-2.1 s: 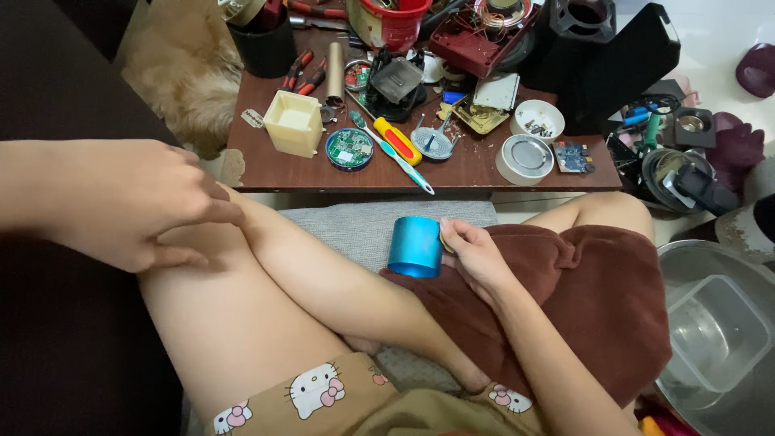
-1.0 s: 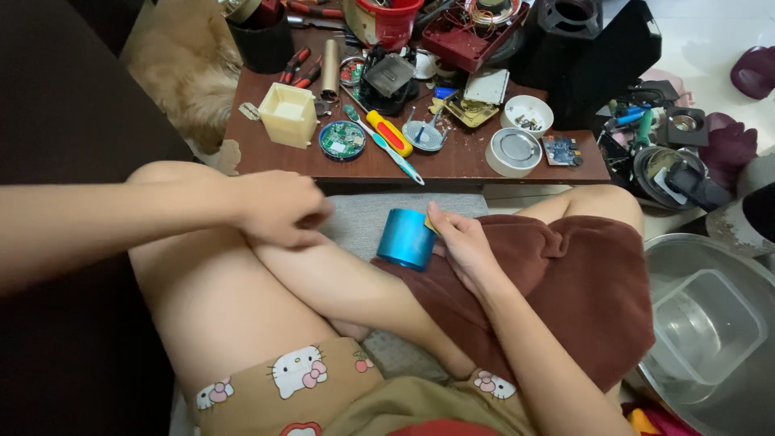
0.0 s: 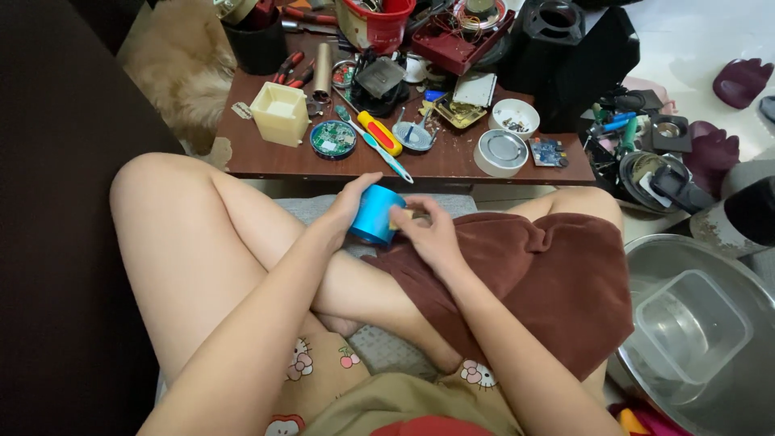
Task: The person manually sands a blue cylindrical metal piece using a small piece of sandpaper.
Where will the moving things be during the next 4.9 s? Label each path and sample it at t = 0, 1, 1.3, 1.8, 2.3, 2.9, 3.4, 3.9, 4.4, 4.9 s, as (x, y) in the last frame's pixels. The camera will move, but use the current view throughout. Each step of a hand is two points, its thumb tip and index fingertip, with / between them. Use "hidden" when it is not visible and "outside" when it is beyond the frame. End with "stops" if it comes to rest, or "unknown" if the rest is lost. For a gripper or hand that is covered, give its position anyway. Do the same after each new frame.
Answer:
left hand: (379, 174)/(383, 196) (363, 164)/(383, 189) (376, 171)/(386, 193) (362, 163)/(381, 186) (375, 173)/(384, 185) (360, 164)/(384, 192) (361, 166)/(387, 193) (369, 171)/(390, 201) (357, 163)/(385, 185) (356, 161)/(382, 177)
right hand: (394, 213)/(400, 203) (395, 215)/(398, 207) (399, 210)/(399, 209) (400, 208)/(399, 205) (388, 217)/(395, 212) (381, 227)/(392, 216) (403, 207)/(403, 213) (390, 222)/(400, 208) (387, 223)/(402, 200) (401, 206)/(404, 204)

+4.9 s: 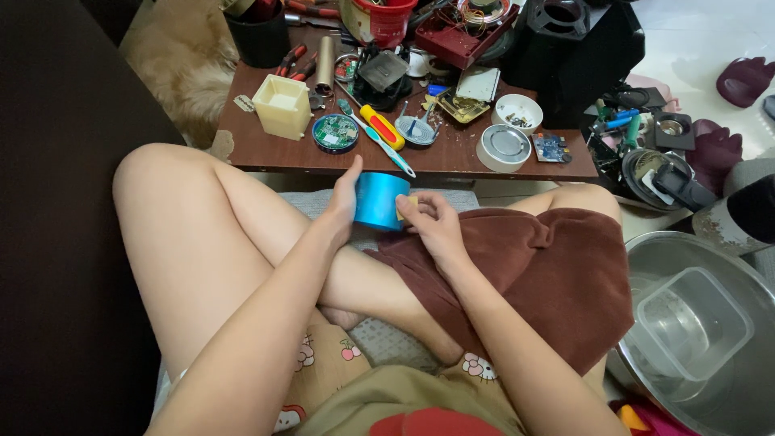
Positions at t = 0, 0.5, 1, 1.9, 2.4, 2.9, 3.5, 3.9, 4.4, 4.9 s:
blue metal cylinder: (380, 201) (381, 205) (390, 221) (388, 212) (385, 206) (379, 199) (386, 213) (381, 200) (400, 206) (401, 203)
small yellow sandpaper piece: (407, 207) (408, 208) (396, 217) (392, 223) (409, 204) (403, 214) (409, 210) (401, 223) (427, 200) (423, 209)
left hand: (360, 156)/(385, 173) (363, 158)/(389, 177) (382, 171)/(397, 204) (374, 164)/(395, 194) (367, 158)/(393, 185) (356, 157)/(385, 180) (372, 165)/(399, 196) (361, 163)/(396, 188) (394, 168)/(401, 189) (408, 226)/(386, 187)
right hand: (404, 201)/(407, 200) (411, 196)/(409, 200) (390, 217)/(402, 207) (383, 221)/(399, 199) (405, 200)/(411, 187) (398, 210)/(404, 198) (405, 206)/(407, 201) (392, 219)/(396, 190) (430, 193)/(418, 210) (412, 207)/(419, 209)

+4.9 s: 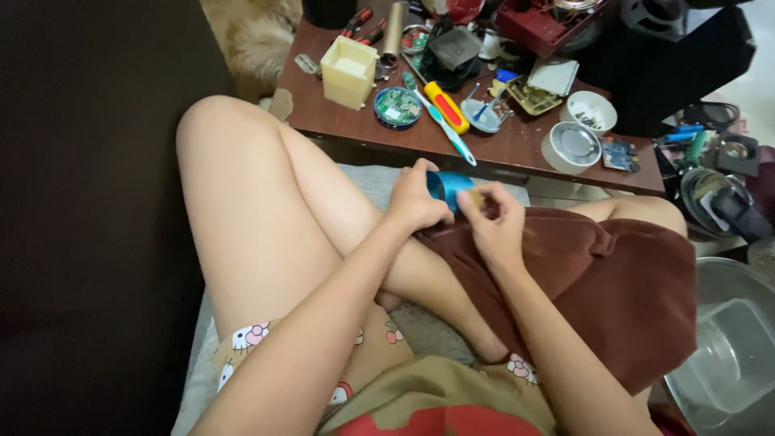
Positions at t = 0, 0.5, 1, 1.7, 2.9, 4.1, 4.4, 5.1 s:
blue metal cylinder: (449, 190) (452, 196) (459, 203) (463, 201) (455, 211) (453, 210) (434, 179) (442, 199)
small yellow sandpaper piece: (473, 200) (466, 199) (467, 200) (477, 201) (476, 195) (473, 190) (442, 169) (449, 193)
left hand: (452, 215)/(434, 170) (447, 225)/(444, 170) (465, 229)/(442, 178) (462, 232)/(451, 175) (409, 227)/(438, 176) (324, 146)/(339, 134) (381, 159)/(366, 158) (351, 184)/(347, 175)
right hand: (463, 196)/(469, 199) (466, 194)/(470, 191) (473, 193)/(466, 191) (482, 192)/(472, 181) (485, 189)/(471, 192) (482, 187)/(469, 187) (443, 169)/(458, 148) (445, 191)/(463, 168)

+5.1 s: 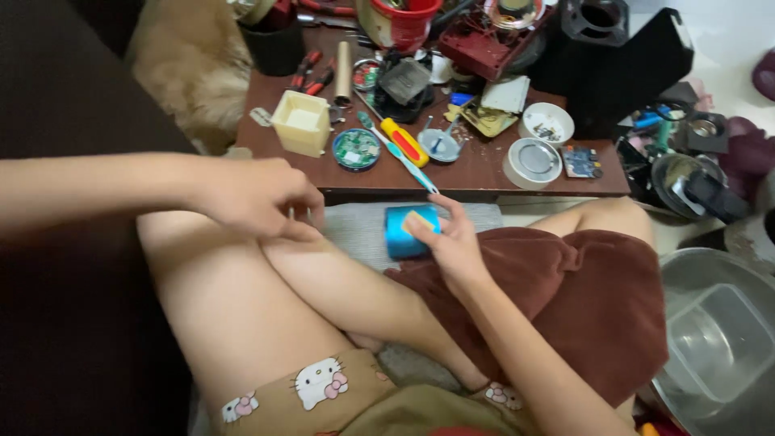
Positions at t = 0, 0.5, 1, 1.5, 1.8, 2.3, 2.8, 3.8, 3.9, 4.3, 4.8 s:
blue metal cylinder: (412, 231) (426, 237) (422, 242) (420, 244) (421, 229) (423, 231) (424, 239) (426, 223) (427, 222) (430, 238) (432, 235)
small yellow sandpaper piece: (418, 224) (435, 231) (431, 233) (435, 217) (429, 223) (419, 231) (419, 228) (419, 222) (420, 230) (430, 233) (431, 235)
left hand: (313, 247)/(310, 235) (230, 253)/(232, 238) (284, 239)/(280, 226) (407, 222)/(392, 233) (403, 216)/(403, 215) (409, 219)/(409, 226) (411, 221)/(412, 227) (399, 179)/(421, 204) (400, 179)/(419, 200) (420, 188)/(422, 223) (419, 183)/(433, 223)
right hand: (413, 224)/(429, 196) (432, 227)/(445, 209) (428, 231)/(438, 210) (437, 215)/(434, 205) (427, 223)/(440, 205) (420, 234)/(435, 206) (437, 213)/(448, 206) (416, 217)/(426, 195) (418, 223)/(428, 193) (429, 229)/(428, 207) (431, 230)/(432, 203)

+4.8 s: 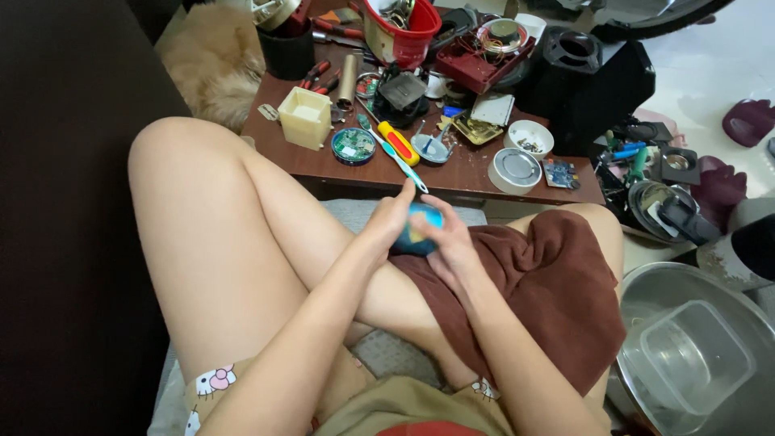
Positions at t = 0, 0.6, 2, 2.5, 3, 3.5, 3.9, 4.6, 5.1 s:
blue metal cylinder: (419, 229) (417, 227) (410, 226) (406, 225) (408, 226) (411, 215) (416, 219) (415, 229) (415, 232)
small yellow sandpaper piece: (418, 228) (401, 248) (405, 238) (397, 248) (405, 237) (409, 233) (409, 236) (414, 241) (427, 220)
left hand: (410, 180)/(421, 220) (399, 189)/(405, 220) (400, 198)/(401, 218) (387, 180)/(388, 222) (390, 178)/(391, 220) (394, 186)/(395, 216) (405, 195)/(404, 215) (405, 197)/(409, 215) (428, 215)/(411, 227)
right hand: (418, 222)/(421, 199) (407, 227)/(417, 203) (403, 233)/(402, 227) (400, 238)/(400, 223) (408, 229)/(405, 223) (414, 225)/(408, 214) (416, 227)/(416, 217) (414, 224)/(411, 223) (437, 202)/(423, 214)

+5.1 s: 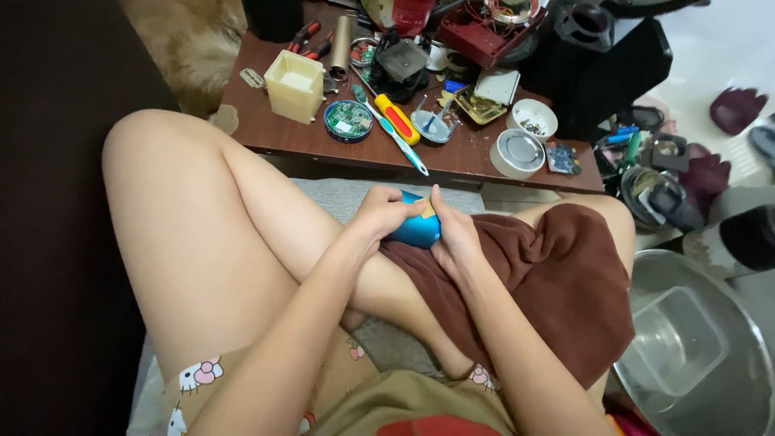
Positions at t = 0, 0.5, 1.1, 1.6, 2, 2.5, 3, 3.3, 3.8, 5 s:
blue metal cylinder: (414, 220) (416, 210) (404, 203) (409, 210) (420, 220) (430, 226) (419, 207) (426, 219) (425, 213) (420, 205)
small yellow sandpaper piece: (426, 208) (425, 186) (416, 187) (425, 198) (419, 200) (420, 209) (420, 219) (433, 201) (436, 201) (426, 214)
left hand: (428, 203)/(410, 215) (422, 197)/(413, 203) (401, 184)/(402, 197) (408, 176)/(397, 205) (401, 169)/(409, 209) (439, 232)/(428, 237) (415, 191)/(416, 207) (414, 181)/(408, 216) (435, 209)/(433, 211) (415, 228)/(425, 201)
right hand: (438, 189)/(422, 202) (432, 187)/(424, 189) (420, 186)/(410, 186) (432, 198)/(425, 197) (428, 206)/(424, 204) (438, 200)/(427, 201) (422, 215)/(418, 204) (438, 199)/(433, 204) (440, 202)/(432, 201) (430, 209)/(422, 198)

